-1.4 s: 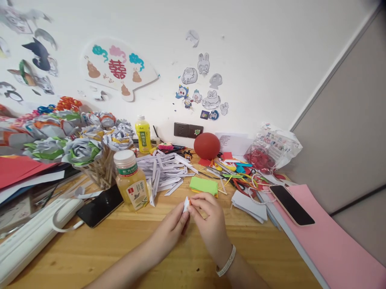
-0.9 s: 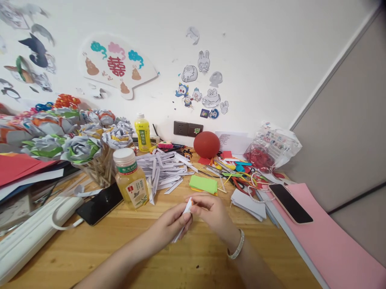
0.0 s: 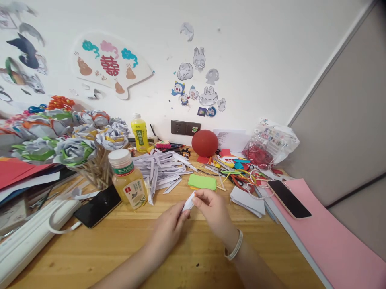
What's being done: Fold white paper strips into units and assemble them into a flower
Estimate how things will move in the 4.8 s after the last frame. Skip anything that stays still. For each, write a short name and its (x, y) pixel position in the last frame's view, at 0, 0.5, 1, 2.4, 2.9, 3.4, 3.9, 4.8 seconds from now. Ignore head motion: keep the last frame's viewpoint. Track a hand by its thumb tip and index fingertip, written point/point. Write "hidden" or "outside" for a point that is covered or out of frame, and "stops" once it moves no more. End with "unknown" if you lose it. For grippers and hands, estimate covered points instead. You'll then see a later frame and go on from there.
bundle of folded white paper strips: (186, 206) (186, 209) (190, 215) (190, 204) (187, 203) (187, 203) (186, 202) (198, 213)
stack of green paper: (202, 182) (202, 182) (202, 182) (202, 182) (199, 182) (199, 184) (197, 189) (198, 189)
left hand: (191, 211)/(191, 216) (194, 210)/(190, 219) (194, 215)/(196, 227) (182, 210)/(186, 208) (178, 206)/(182, 213) (178, 207)/(182, 212) (178, 205)/(182, 209) (193, 214)/(196, 214)
right hand: (192, 198)/(189, 200) (189, 199)/(187, 200) (193, 207)/(188, 204) (192, 196)/(194, 201) (198, 190)/(202, 174) (200, 190)/(200, 178) (198, 196)/(198, 184) (202, 177)/(203, 176)

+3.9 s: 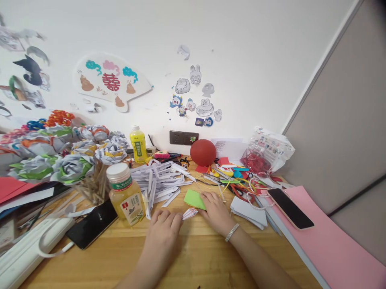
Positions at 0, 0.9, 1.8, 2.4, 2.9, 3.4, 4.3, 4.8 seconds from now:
bundle of folded white paper strips: (186, 215) (199, 227) (196, 223) (192, 215) (190, 215) (186, 224) (189, 223) (190, 223)
left hand: (177, 219)/(181, 223) (193, 228)/(196, 228) (191, 224)/(195, 222) (184, 217)/(192, 213) (185, 220)/(190, 215) (191, 223)/(196, 223) (195, 225)/(200, 227) (187, 226)/(191, 225)
right hand: (199, 208)/(198, 195) (202, 187)/(203, 185) (208, 169)/(207, 175) (202, 192)/(197, 190) (191, 213)/(189, 214) (193, 215)/(192, 218) (193, 217)/(192, 220) (192, 214)/(193, 220)

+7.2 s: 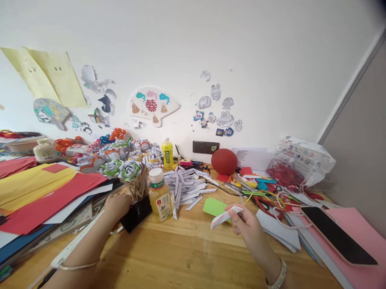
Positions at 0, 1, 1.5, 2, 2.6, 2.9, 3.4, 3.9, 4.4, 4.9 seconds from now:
bundle of folded white paper strips: (224, 217) (217, 226) (211, 214) (208, 208) (209, 223) (212, 230) (219, 225) (217, 221) (217, 229) (215, 234)
black elastic band: hidden (202, 253) (217, 228) (217, 222) (229, 221) (244, 221) (235, 219) (235, 215) (230, 220) (226, 226)
left hand: (129, 202)/(130, 205) (204, 247)/(204, 256) (220, 224)/(218, 233) (216, 217)/(214, 226) (220, 231)/(216, 236) (214, 235)/(216, 239) (222, 230)/(227, 220) (216, 224)/(216, 233) (221, 230)/(217, 241) (221, 234)/(213, 246)
right hand: (230, 209)/(226, 212) (220, 215)/(218, 218) (218, 219)/(217, 217) (221, 223)/(222, 224) (231, 227)/(213, 222) (236, 236)/(228, 197) (223, 222)/(220, 200) (226, 220)/(221, 204) (226, 229)/(224, 223) (224, 232)/(224, 233)

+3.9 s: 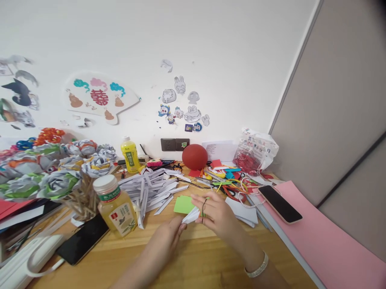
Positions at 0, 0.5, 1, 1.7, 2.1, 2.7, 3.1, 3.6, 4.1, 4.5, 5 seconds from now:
bundle of folded white paper strips: (186, 221) (187, 229) (185, 235) (189, 228) (192, 230) (188, 225) (189, 222) (185, 220) (182, 221) (184, 241) (187, 230)
black elastic band: (203, 210) (200, 216) (196, 223) (200, 225) (196, 231) (189, 226) (190, 227) (186, 225) (187, 214) (191, 229) (186, 230)
left hand: (185, 225)/(186, 233) (190, 230)/(187, 242) (189, 234)/(182, 249) (189, 231)/(190, 240) (192, 232)/(193, 244) (190, 226)/(192, 238) (191, 223)/(190, 225) (185, 220)/(189, 221) (186, 215)/(182, 219) (187, 236)/(182, 242) (191, 237)/(188, 231)
right hand: (194, 218)/(188, 203) (196, 226)/(194, 221) (194, 230)/(194, 231) (193, 248)/(190, 220) (189, 257)/(178, 220) (186, 240)/(178, 224) (182, 248)/(179, 240) (186, 232)/(180, 213) (186, 219)/(174, 208) (188, 236)/(181, 212) (173, 235)/(167, 208)

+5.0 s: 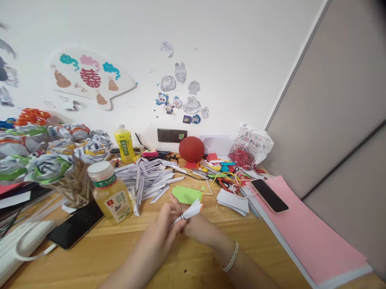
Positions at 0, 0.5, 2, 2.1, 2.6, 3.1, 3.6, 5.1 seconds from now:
bundle of folded white paper strips: (183, 217) (170, 196) (178, 207) (178, 213) (181, 227) (181, 214) (181, 215) (179, 210)
black elastic band: (183, 218) (187, 200) (188, 201) (185, 207) (185, 221) (180, 214) (181, 215) (180, 209)
left hand: (188, 223)/(184, 218) (174, 197)/(171, 204) (180, 204)/(171, 218) (182, 208)/(173, 219) (183, 222)/(174, 230) (180, 213)/(183, 216) (184, 206)/(182, 215) (184, 212)/(183, 207)
right hand: (169, 221)/(164, 196) (183, 200)/(179, 184) (187, 200)/(175, 191) (187, 204)/(177, 201) (188, 224)/(186, 226) (190, 216)/(183, 205) (191, 200)/(183, 205) (189, 214)/(184, 188)

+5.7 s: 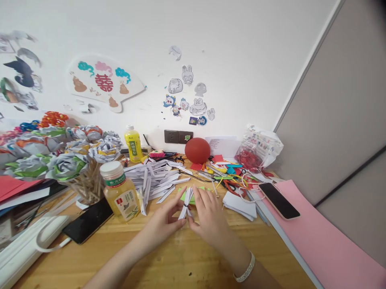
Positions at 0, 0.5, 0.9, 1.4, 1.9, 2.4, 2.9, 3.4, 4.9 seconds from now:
bundle of folded white paper strips: (186, 206) (186, 218) (185, 211) (187, 212) (187, 214) (186, 213) (188, 207) (186, 203) (175, 206)
black elastic band: (186, 206) (185, 208) (185, 210) (187, 212) (187, 212) (186, 212) (189, 207) (186, 203) (174, 203)
left hand: (188, 221)/(188, 188) (182, 226)/(189, 195) (181, 214)/(184, 204) (183, 214)/(186, 214) (183, 213)/(187, 212) (182, 213)/(185, 215) (184, 209)/(183, 195) (188, 208)/(187, 213) (176, 196)/(174, 200)
right hand: (193, 215)/(190, 188) (187, 219)/(186, 214) (189, 214)/(188, 213) (190, 215)/(189, 213) (190, 216)/(191, 216) (188, 215)/(188, 213) (191, 208)/(192, 209) (196, 200)/(195, 188) (185, 211)/(185, 215)

